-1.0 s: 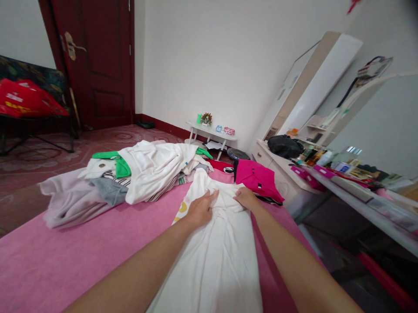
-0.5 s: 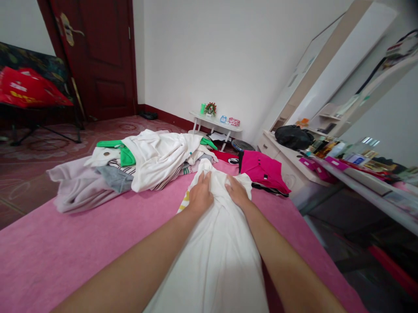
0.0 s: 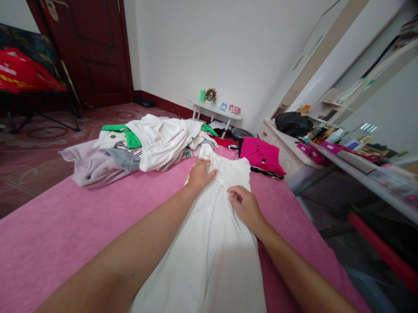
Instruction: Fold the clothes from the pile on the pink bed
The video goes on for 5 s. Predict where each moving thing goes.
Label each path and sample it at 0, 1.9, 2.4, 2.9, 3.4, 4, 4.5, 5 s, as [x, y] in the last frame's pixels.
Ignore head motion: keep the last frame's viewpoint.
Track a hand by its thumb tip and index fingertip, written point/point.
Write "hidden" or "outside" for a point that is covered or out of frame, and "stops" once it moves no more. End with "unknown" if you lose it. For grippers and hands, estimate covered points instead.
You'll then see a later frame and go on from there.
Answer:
white T-shirt with yellow and pink lettering: [212, 228] [225, 202] [221, 204] [218, 214] [214, 206] [210, 207] [212, 208] [217, 211]
left hand: [215, 171]/[211, 162] [204, 179]/[200, 183] [190, 227]/[192, 226] [199, 203]/[195, 197] [202, 205]/[202, 205] [195, 191]/[192, 191] [189, 175]/[184, 170] [197, 194]/[199, 183]
right hand: [232, 199]/[228, 194] [256, 192]/[251, 192] [253, 224]/[250, 206] [242, 193]/[240, 192] [203, 169]/[203, 167] [228, 157]/[226, 158] [227, 153]/[228, 147] [248, 179]/[253, 186]

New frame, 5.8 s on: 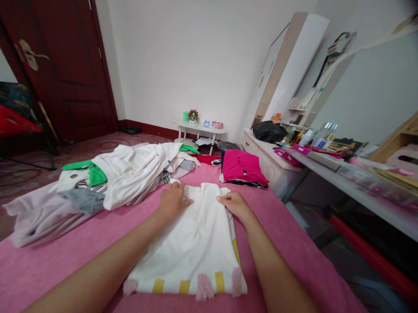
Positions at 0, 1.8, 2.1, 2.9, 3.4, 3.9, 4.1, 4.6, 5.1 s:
white T-shirt with yellow and pink lettering: [195, 239] [195, 240] [222, 148] [195, 216] [195, 216] [196, 213] [195, 212] [195, 212] [193, 218]
left hand: [192, 199]/[186, 185] [178, 181]/[177, 176] [172, 152]/[164, 146] [170, 190]/[162, 193] [182, 180]/[182, 173] [178, 190]/[180, 179] [172, 198]/[177, 190] [161, 238]/[165, 236] [155, 227]/[147, 236]
right hand: [219, 198]/[225, 205] [237, 193]/[235, 187] [253, 162]/[261, 152] [225, 193]/[228, 197] [219, 186]/[216, 180] [219, 193]/[220, 183] [221, 206]/[219, 198] [236, 235]/[228, 233] [240, 241]/[235, 247]

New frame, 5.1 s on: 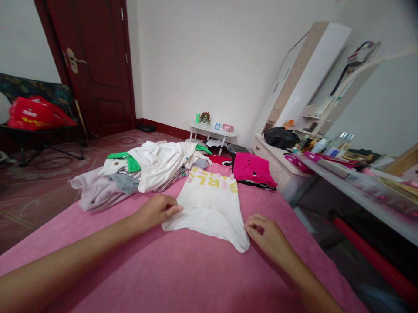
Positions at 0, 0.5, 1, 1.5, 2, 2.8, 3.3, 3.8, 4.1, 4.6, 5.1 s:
white T-shirt with yellow and pink lettering: [210, 207] [211, 205] [214, 187] [239, 174] [251, 154] [254, 163] [252, 164] [249, 165] [250, 166] stops
left hand: [181, 209]/[173, 217] [186, 209]/[179, 208] [226, 246]/[231, 236] [207, 209]/[211, 211] [207, 213]/[214, 214] [209, 212]/[214, 213] [208, 213]/[214, 213] [208, 212]/[214, 213] [208, 212]/[213, 213] [208, 214]/[213, 215] [160, 172]/[154, 160]
right hand: [250, 230]/[245, 234] [230, 204]/[235, 207] [212, 195]/[220, 187] [248, 171]/[245, 163] [257, 152]/[259, 147] [234, 155]/[234, 154] [233, 159]/[238, 154] [242, 166]/[243, 161] [248, 173]/[252, 169] [207, 195]/[206, 190] [209, 199]/[206, 194]

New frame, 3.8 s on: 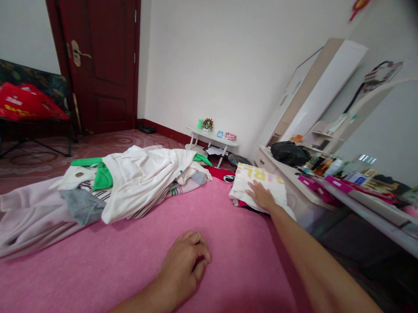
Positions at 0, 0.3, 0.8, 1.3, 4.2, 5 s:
white T-shirt with yellow and pink lettering: [261, 189] [261, 190] [276, 201] stops
plain white T-shirt: [144, 178] [144, 178] [144, 178] [147, 172] [269, 261] [222, 278]
left hand: [201, 263]/[210, 266] [200, 263]/[209, 265] [200, 267]/[207, 268] [138, 192]/[132, 173] outside/[224, 270] [109, 148]/[118, 144]
right hand: [249, 186]/[250, 179] [257, 196]/[261, 191] [202, 228]/[201, 218] [204, 235]/[201, 224] unknown

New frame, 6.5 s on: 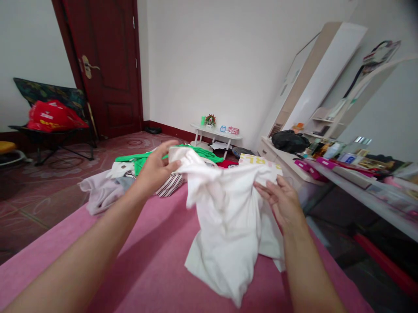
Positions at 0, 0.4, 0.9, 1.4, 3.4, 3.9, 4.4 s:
plain white T-shirt: [229, 222] [227, 200] [232, 196] [219, 195] [227, 250] [223, 238] hidden
left hand: [184, 167]/[182, 152] [207, 204]/[210, 202] [216, 228]/[210, 222] [166, 163]/[163, 168] [220, 223]/[219, 208] unknown
right hand: [264, 185]/[268, 174] [239, 206]/[238, 205] [217, 207]/[217, 208] [226, 241]/[220, 222] [256, 210]/[258, 203] [234, 195]/[237, 193] unknown

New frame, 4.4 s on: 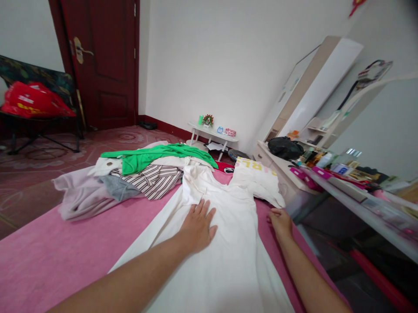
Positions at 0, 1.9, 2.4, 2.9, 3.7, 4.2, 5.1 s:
plain white T-shirt: hidden [205, 240] [208, 233] [205, 230] [206, 229] [205, 234] [207, 232]

